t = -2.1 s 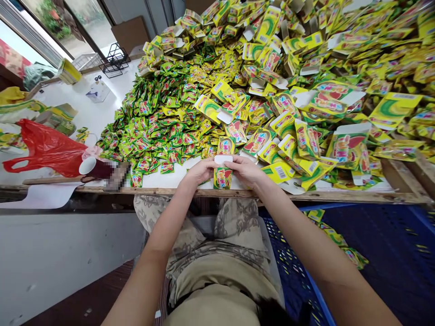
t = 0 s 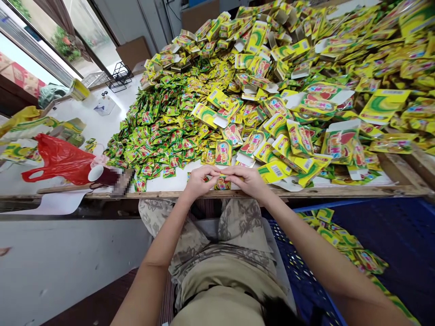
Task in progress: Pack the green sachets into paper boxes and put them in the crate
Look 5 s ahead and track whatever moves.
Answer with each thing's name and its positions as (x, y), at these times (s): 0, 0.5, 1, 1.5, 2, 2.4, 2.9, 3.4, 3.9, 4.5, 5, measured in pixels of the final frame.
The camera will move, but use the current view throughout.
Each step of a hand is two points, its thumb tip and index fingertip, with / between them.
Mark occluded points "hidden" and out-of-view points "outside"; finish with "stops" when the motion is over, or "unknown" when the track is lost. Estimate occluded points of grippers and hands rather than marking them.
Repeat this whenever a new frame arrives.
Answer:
yellow watermelon-print paper box: (222, 181) (222, 182) (322, 221) hidden hidden hidden hidden hidden hidden hidden hidden
yellow watermelon-print paper box: (223, 153) (223, 153) (223, 153) (223, 153) (223, 153) (223, 153) (223, 153) (223, 153) (228, 153) (217, 166) (214, 176)
bunch of green and yellow sachets: (190, 177) (190, 177) (199, 179) (194, 178) (202, 175) (206, 179) (215, 182) (219, 181) (246, 180) (242, 168) (244, 159)
left hand: (219, 178)/(220, 179) (219, 182)/(221, 183) (196, 176)/(192, 171) (198, 178)/(194, 173) (197, 171)/(193, 174) (209, 180)/(200, 177) (215, 178)/(211, 177) (223, 186)/(219, 179) (239, 153)/(221, 136) (221, 172)/(219, 164) (214, 172)/(216, 171)
right hand: (225, 179)/(219, 175) (225, 182)/(219, 179) (289, 192)/(297, 187) (211, 160)/(208, 151) (206, 178)/(213, 177) (211, 181)/(221, 181) (216, 182)/(218, 179) (219, 188)/(214, 179) (240, 181)/(241, 175) (236, 173)/(236, 165) (237, 161)/(239, 154)

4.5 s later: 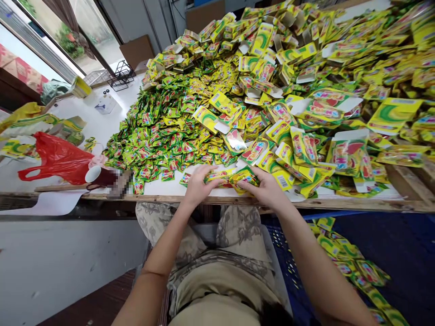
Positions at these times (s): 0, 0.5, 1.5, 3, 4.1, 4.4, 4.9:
yellow watermelon-print paper box: (217, 176) (215, 184) (214, 181) (209, 184) (210, 184) (210, 186) (212, 188)
bunch of green and yellow sachets: (243, 178) (248, 168) (228, 165) (212, 174) (215, 168) (214, 172) (216, 173)
left hand: (222, 179)/(220, 170) (215, 178)/(216, 177) (212, 176)/(212, 174) (221, 187)/(217, 177) stops
right hand: (237, 181)/(237, 172) (239, 169)/(241, 161) (226, 168)/(228, 162) (217, 175)/(223, 179) (221, 162)/(221, 167) (218, 171)/(224, 174) (221, 170)/(220, 172)

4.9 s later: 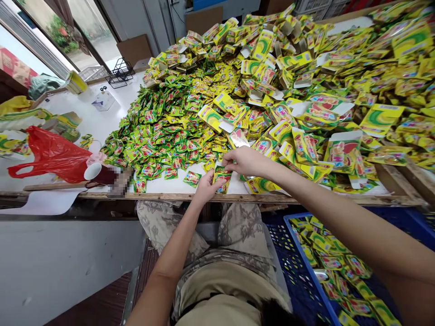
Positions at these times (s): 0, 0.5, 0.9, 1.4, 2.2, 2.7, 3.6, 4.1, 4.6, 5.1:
yellow watermelon-print paper box: (221, 183) (219, 184) (219, 183) (221, 181) (221, 181) (221, 181) (223, 181) (223, 183) (286, 212) hidden
left hand: (227, 181)/(223, 175) (226, 182)/(223, 173) (226, 182)/(221, 176) (229, 184)/(223, 172) (222, 172)/(225, 170) (221, 168)/(218, 166) (221, 168)/(217, 169) (219, 175)/(220, 174) (201, 170)/(200, 166) (198, 177)/(191, 170)
right hand: (226, 167)/(224, 169) (222, 176)/(223, 182) (221, 176)/(217, 177) (228, 173)/(225, 172) (225, 170)/(229, 170) (225, 169)/(226, 168) (224, 167)/(227, 169) (228, 178)/(228, 174) (273, 194)/(269, 193) (219, 171)/(221, 169)

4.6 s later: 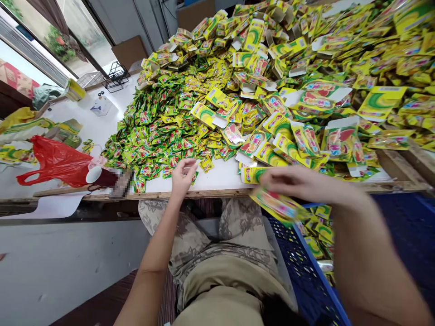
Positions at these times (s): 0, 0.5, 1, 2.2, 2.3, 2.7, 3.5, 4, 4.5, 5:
yellow paper box with barcode: (257, 175) (257, 175) (257, 175) (257, 175) (257, 175) (266, 177) (207, 170) stops
bunch of green and yellow sachets: (192, 177) (192, 175) (203, 173) (222, 171) (230, 168) (297, 166) (229, 179) (229, 181) (229, 180) (235, 171)
left hand: (196, 167)/(195, 164) (196, 174)/(189, 169) (200, 170)/(201, 171) (226, 180)/(217, 171) (232, 183)/(219, 164) (255, 180)/(256, 168) (227, 175)/(225, 173) (224, 177)/(221, 180) (217, 178)/(216, 180) (206, 172)/(195, 171)
right hand: (266, 188)/(263, 186) (214, 168)/(217, 165) (206, 177)/(210, 174) (217, 177)/(219, 170) (225, 173)/(229, 171) (295, 160)/(294, 146) (231, 176)/(232, 176) (226, 183)/(231, 180) (226, 180)/(230, 176) (226, 172)/(233, 170)

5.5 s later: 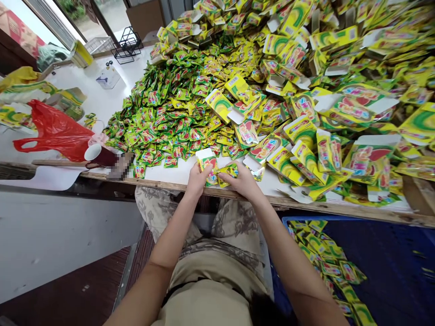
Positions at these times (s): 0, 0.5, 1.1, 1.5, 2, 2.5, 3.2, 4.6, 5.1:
yellow paper box with barcode: (209, 170) (223, 180) stops
bunch of green and yellow sachets: (228, 174) (237, 157) (229, 163) (227, 162) (227, 162) (227, 160) (223, 165) (221, 167) (224, 169)
left hand: (215, 164)/(210, 161) (228, 177)/(226, 176) stops
right hand: (221, 173)/(226, 171) (232, 161)/(236, 156) (230, 165)/(227, 164) (225, 165)/(225, 160) (224, 165)/(227, 159) (235, 164)/(229, 158) (228, 164)/(231, 167) (229, 163)/(228, 164) (229, 166)/(227, 173)

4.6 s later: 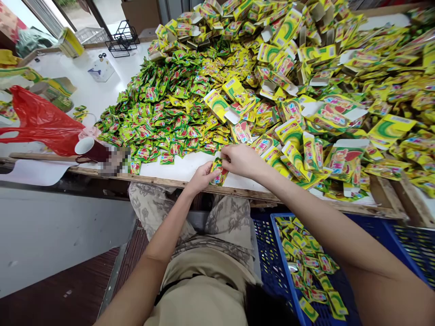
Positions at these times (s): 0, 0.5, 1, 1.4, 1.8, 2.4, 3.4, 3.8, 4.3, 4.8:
left hand: (223, 171)/(221, 169) (225, 173)/(222, 171) (224, 172)/(222, 170) (226, 174)/(222, 170) (226, 177)/(221, 168) (219, 159)/(224, 161) (222, 159)/(217, 160) (220, 170)/(218, 167) (208, 154)/(205, 149) (210, 152)/(208, 150)
right hand: (225, 160)/(224, 161) (225, 163)/(223, 169) (225, 157)/(223, 162) (225, 161)/(221, 168) (226, 158)/(224, 162) (221, 163)/(226, 159) (222, 159)/(222, 160) (223, 169)/(221, 167) (271, 187)/(270, 186) (228, 149)/(220, 142)

